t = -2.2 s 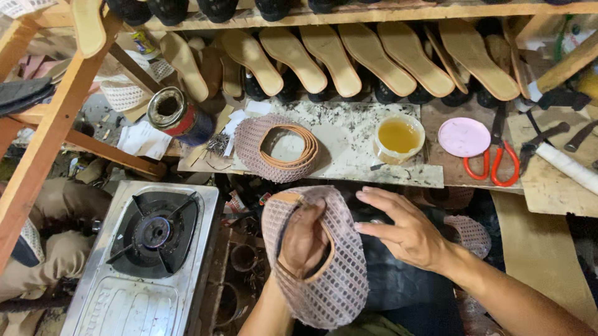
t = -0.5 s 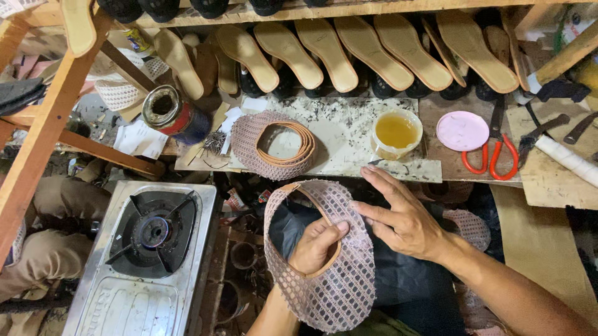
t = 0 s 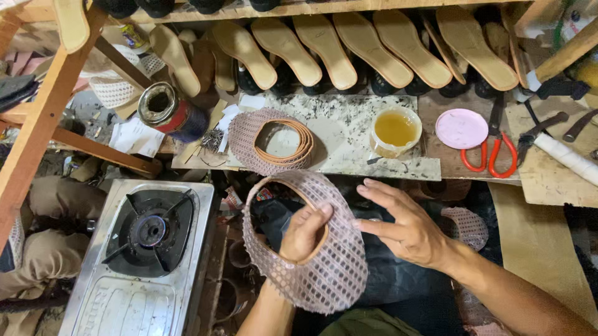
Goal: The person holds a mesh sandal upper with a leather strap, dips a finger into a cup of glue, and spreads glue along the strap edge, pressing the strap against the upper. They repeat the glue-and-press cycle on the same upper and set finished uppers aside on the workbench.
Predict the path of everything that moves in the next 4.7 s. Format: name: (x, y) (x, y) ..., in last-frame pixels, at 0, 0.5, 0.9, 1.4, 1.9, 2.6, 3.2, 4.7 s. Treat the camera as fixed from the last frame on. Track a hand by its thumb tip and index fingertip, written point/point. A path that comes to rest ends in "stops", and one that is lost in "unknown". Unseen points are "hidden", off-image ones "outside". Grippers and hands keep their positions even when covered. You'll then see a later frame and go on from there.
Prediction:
pink mesh shoe upper with tan trim: (327, 250) (332, 240) (337, 247) (328, 242) (337, 255) (339, 263) (330, 254) (332, 269)
left hand: (326, 210)/(339, 210) (331, 212)/(345, 222) (334, 219)/(347, 224) (326, 216)/(340, 221) (340, 232)/(355, 231) (341, 243)/(353, 242) (338, 231)/(354, 230) (346, 252)/(360, 241)
right hand: (377, 229)/(356, 220) (376, 205)/(370, 180) (382, 147)/(392, 119) (391, 207)/(384, 193) (381, 225)/(358, 214) (379, 214)/(354, 201) (390, 161)/(393, 143) (382, 229)/(356, 222)

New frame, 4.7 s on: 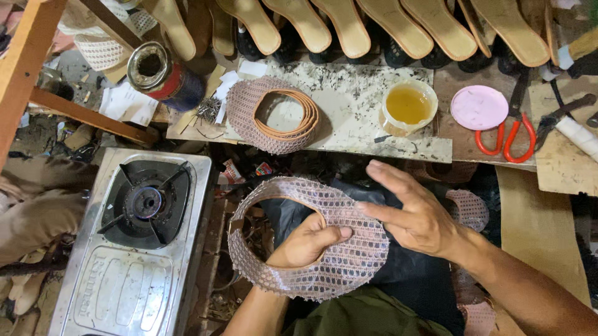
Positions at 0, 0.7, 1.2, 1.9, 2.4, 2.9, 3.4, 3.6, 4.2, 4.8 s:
pink mesh shoe upper with tan trim: (332, 250) (323, 240) (318, 244) (310, 231) (316, 234) (314, 231) (310, 233) (313, 231) (316, 242) (304, 225)
left hand: (347, 234)/(362, 222) (333, 217)/(350, 211) (327, 212)/(343, 205) (310, 196)/(324, 186) (323, 203)/(340, 193) (316, 199)/(328, 186) (311, 195)/(326, 186) (316, 199)/(327, 185) (322, 206)/(333, 194) (284, 189)/(261, 167)
right hand: (385, 211)/(360, 204) (382, 214)/(364, 204) (393, 197)/(377, 179) (369, 197)/(370, 168) (371, 201)/(354, 183) (371, 205)/(359, 183) (366, 225)/(354, 209) (369, 215)/(355, 198) (376, 202)/(359, 182) (336, 299)/(360, 223)

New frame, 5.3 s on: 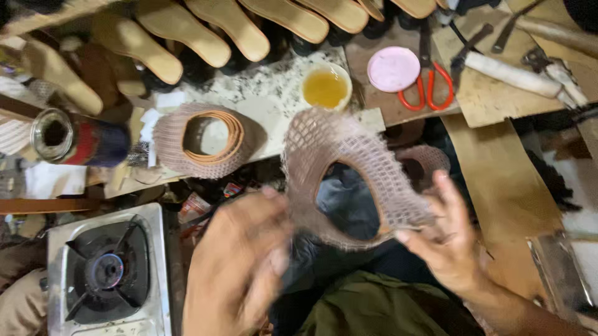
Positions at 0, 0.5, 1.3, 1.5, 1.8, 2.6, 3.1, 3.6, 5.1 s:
pink mesh shoe upper with tan trim: (350, 168) (476, 193) outside outside (530, 334) hidden hidden hidden hidden
pink mesh shoe upper with tan trim: (196, 140) (196, 140) (196, 140) (196, 140) (196, 140) (196, 140) (196, 140) (233, 157) (318, 241)
left hand: (282, 255)/(285, 228) (432, 282)/(455, 272) (288, 214)/(296, 201) (288, 215)/(292, 204) (271, 218)/(277, 209) (262, 182)/(249, 152) (258, 184)/(235, 151) (230, 212)/(231, 217) (275, 211)/(293, 209)
right hand: (404, 235)/(442, 173) (521, 281)/outside outside outside outside (489, 286)/(514, 283) (462, 213)/(466, 190) (404, 210)/(408, 183) (344, 199)/(336, 157)

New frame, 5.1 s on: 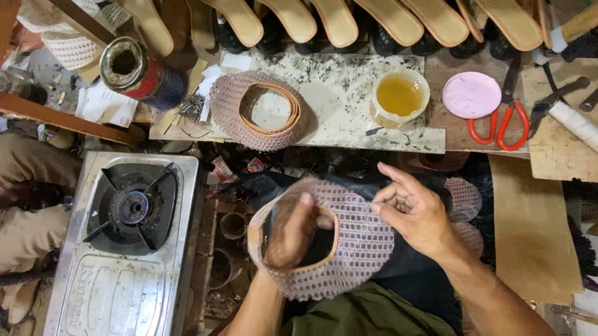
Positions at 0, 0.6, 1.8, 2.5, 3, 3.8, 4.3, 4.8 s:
pink mesh shoe upper with tan trim: (336, 241) (301, 235) (325, 250) (302, 248) (314, 235) (312, 229) (295, 242) (317, 247)
left hand: (305, 199)/(322, 203) (291, 199)/(299, 186) (330, 200)/(340, 188) (309, 199)/(318, 189) (314, 196)/(316, 182) (305, 178)/(313, 163) (284, 179)/(295, 171) (317, 177)/(330, 171)
right hand: (376, 209)/(380, 165) (380, 123)/(393, 93) (376, 216)/(355, 209) (386, 129)/(391, 98) (373, 194)/(371, 179) (373, 204)/(350, 203) (383, 123)/(393, 98) (358, 215)/(344, 194)

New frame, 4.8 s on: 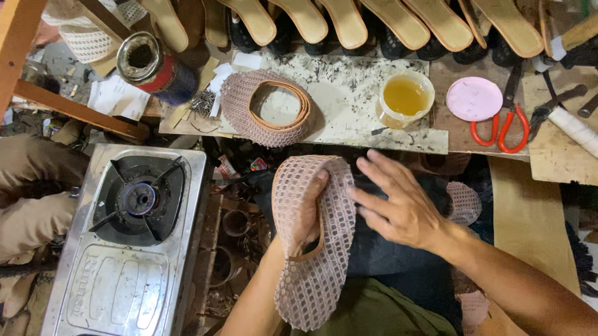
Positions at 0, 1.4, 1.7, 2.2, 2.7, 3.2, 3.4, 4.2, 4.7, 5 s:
pink mesh shoe upper with tan trim: (320, 245) (315, 231) (319, 232) (319, 236) (318, 231) (324, 230) (324, 231) (331, 242) (321, 230) (327, 228)
left hand: (323, 174)/(335, 168) (323, 193)/(333, 195) (327, 193)/(338, 190) (329, 194)/(344, 194) (318, 186)/(331, 181) (329, 205)/(343, 213) (329, 205)/(342, 217) (341, 222)/(357, 219) (326, 199)/(342, 203) (347, 198)/(358, 196)
right hand: (362, 211)/(349, 190) (394, 123)/(405, 97) (382, 190)/(378, 170) (375, 218)/(354, 212) (371, 216)/(355, 210) (374, 165)/(373, 141) (389, 127)/(399, 95) (379, 214)/(356, 205) (384, 206)/(373, 192) (375, 188)/(369, 160)

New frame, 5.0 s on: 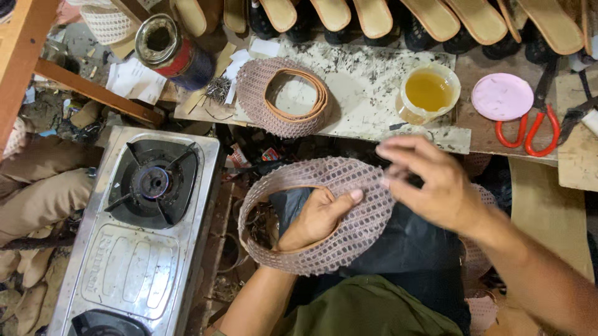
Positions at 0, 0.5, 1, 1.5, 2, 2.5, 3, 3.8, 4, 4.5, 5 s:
pink mesh shoe upper with tan trim: (336, 222) (323, 230) (335, 233) (337, 244) (327, 240) (326, 249) (323, 227) (340, 240) (341, 239) (330, 222) (338, 230)
left hand: (359, 194)/(370, 192) (341, 187)/(353, 176) (354, 209)/(371, 193) (360, 222)/(372, 218) (336, 197)/(350, 184) (342, 211)/(353, 202) (318, 184)/(330, 167) (343, 202)/(355, 175) (343, 201)/(354, 176) (321, 185)/(329, 173) (343, 195)/(350, 180)
right hand: (389, 185)/(384, 156) (423, 116)/(439, 109) (397, 194)/(377, 180) (395, 197)/(365, 191) (389, 197)/(367, 185) (388, 186)/(367, 177) (415, 122)/(427, 98) (389, 184)/(368, 169) (389, 181)/(365, 167) (416, 123)/(430, 94) (378, 208)/(366, 188)

